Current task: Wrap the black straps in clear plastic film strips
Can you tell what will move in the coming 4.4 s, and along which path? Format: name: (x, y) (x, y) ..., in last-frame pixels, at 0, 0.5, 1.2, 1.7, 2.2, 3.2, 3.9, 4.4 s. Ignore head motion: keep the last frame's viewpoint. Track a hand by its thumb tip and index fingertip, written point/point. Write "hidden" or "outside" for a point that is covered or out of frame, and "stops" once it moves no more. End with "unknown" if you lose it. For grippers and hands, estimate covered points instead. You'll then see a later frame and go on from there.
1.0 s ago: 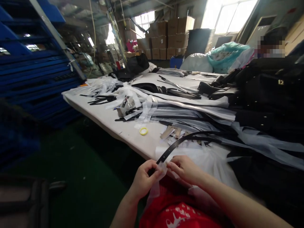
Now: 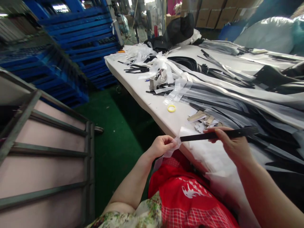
black strap: (240, 132) (245, 135) (229, 128) (222, 129) (231, 125) (245, 134) outside outside
clear plastic film sleeve: (162, 158) (162, 159) (166, 160) (172, 149) (181, 144) (207, 138) outside outside
left hand: (178, 145)/(176, 145) (179, 145)/(177, 146) (184, 144)/(185, 149) (178, 142)/(177, 149) (185, 137)/(184, 144) (213, 135)/(208, 133) (229, 136)/(223, 136) (264, 153)/(272, 143)
right hand: (214, 130)/(207, 131) (219, 132)/(212, 132) (209, 129)/(194, 131) (216, 124)/(201, 124) (214, 124)/(202, 123) (236, 130)/(217, 131) unknown

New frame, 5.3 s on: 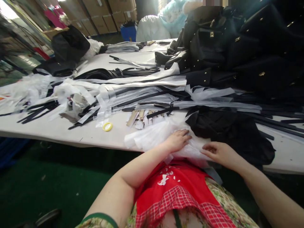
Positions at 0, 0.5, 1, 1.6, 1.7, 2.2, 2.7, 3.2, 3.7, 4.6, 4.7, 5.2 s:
bundle of clear plastic film sleeves: (173, 138) (171, 141) (174, 142) (164, 143) (164, 143) (164, 147) (175, 137) (180, 134) (157, 136) stops
clear plastic film sleeve: hidden hidden hidden hidden hidden (146, 146) (147, 169) (145, 158) (152, 155) (139, 163) stops
left hand: (188, 144)/(191, 138) (188, 138)/(189, 128) (182, 126)/(180, 131) (155, 124)/(157, 128) (150, 125)/(152, 128) (140, 141)/(140, 144) (126, 147)/(128, 145) (129, 150)/(130, 148) (148, 151)/(149, 152) (134, 150)/(138, 152) (140, 151)/(142, 153) (137, 148)/(139, 151)
right hand: (200, 152)/(203, 152) (192, 157)/(192, 156) (181, 127)/(182, 127) (164, 125)/(165, 126) (165, 123)/(167, 125) (172, 135)/(165, 127) (178, 114)/(175, 111) (180, 112)/(181, 103) (155, 154)/(153, 149) (144, 173)/(141, 167) (140, 166)/(140, 166) (147, 115)/(148, 118)

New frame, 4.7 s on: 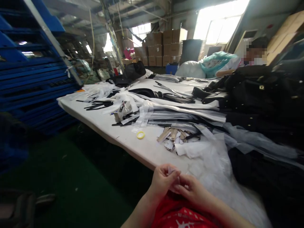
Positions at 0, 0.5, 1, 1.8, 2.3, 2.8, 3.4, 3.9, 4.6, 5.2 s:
black strap: hidden hidden hidden hidden hidden (241, 144) (231, 132) (209, 140) (213, 147) (219, 138)
left hand: (180, 171)/(179, 174) (174, 166)/(172, 171) (170, 169)/(169, 174) (173, 165)/(173, 168) (175, 167)/(174, 169) (177, 165)/(175, 169) (177, 164)/(175, 168) (181, 170)/(179, 174) (183, 181)/(179, 183) (186, 174)/(183, 183)
right hand: (174, 187)/(171, 187) (185, 137)/(184, 140) (190, 125)/(191, 125) (187, 127)/(183, 123) (189, 126)/(191, 124) (205, 130)/(208, 128) (205, 124)/(199, 121) (190, 168)/(184, 167) (201, 160)/(197, 162) (192, 159)/(185, 158)

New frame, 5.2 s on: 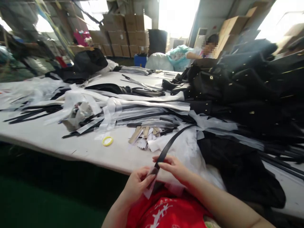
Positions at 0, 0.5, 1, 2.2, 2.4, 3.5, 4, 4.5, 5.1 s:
black strap: (183, 130) (185, 133) (179, 134) (179, 109) (178, 109) (230, 137) (253, 143) (228, 130) hidden
clear plastic film sleeve: (150, 186) (148, 190) (153, 188) (153, 161) (151, 162) (214, 148) (244, 143) (224, 129) hidden
left hand: (157, 175)/(155, 184) (157, 169)/(156, 180) (162, 163)/(164, 172) (167, 126)/(167, 139) (164, 128)/(167, 139) (184, 201)/(177, 191) (178, 150)/(173, 151) (178, 119)/(176, 113) (194, 146)/(184, 146)
right hand: (161, 158)/(156, 158) (173, 141)/(164, 143) (171, 143)/(161, 146) (183, 97)/(171, 98) (188, 94)/(176, 93) (291, 97)/(274, 101) unknown

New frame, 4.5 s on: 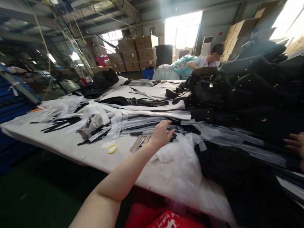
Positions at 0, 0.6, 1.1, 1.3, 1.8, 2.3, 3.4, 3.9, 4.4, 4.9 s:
black strap: hidden hidden hidden hidden hidden hidden hidden (209, 138) (194, 135) (186, 140)
clear plastic film sleeve: hidden hidden hidden (194, 169) (193, 167) (192, 204) (162, 196) (138, 191) (112, 187) (143, 195)
left hand: (173, 129)/(171, 122) (192, 156)/(183, 156) (194, 158)/(185, 162) (192, 155)/(188, 157) (190, 153)/(187, 154) (175, 172)/(180, 184) (138, 169)/(139, 171) unknown
right hand: (284, 134)/(280, 137) (207, 166)/(206, 160) (214, 170)/(211, 169) (216, 174)/(213, 172) (210, 174)/(207, 172) (180, 179)/(174, 174) (182, 135)/(180, 136) (185, 123)/(184, 124) (164, 135)/(166, 136) (164, 157)/(165, 153)

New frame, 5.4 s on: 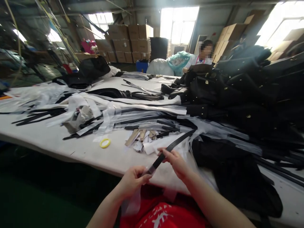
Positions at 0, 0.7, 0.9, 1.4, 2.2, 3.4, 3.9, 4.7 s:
black strap: (185, 136) (172, 137) (162, 134) (159, 133) (161, 137) (218, 135) hidden hidden
clear plastic film sleeve: (134, 196) (137, 185) (136, 187) (137, 177) (135, 172) (216, 134) hidden hidden
clear plastic film sleeve: hidden hidden hidden hidden hidden hidden (196, 167) (170, 192)
left hand: (154, 175)/(149, 182) (146, 166)/(148, 177) (145, 161)/(150, 173) (145, 150)/(153, 158) (153, 143)/(157, 158) (176, 142)/(176, 142) (188, 141)/(189, 142) (167, 170)/(166, 168)
right hand: (161, 150)/(157, 152) (153, 147)/(147, 142) (148, 148)/(141, 147) (151, 135)/(145, 133) (150, 145)/(146, 144) (257, 143)/(255, 146) (216, 161)/(212, 162) (157, 175)/(161, 187)

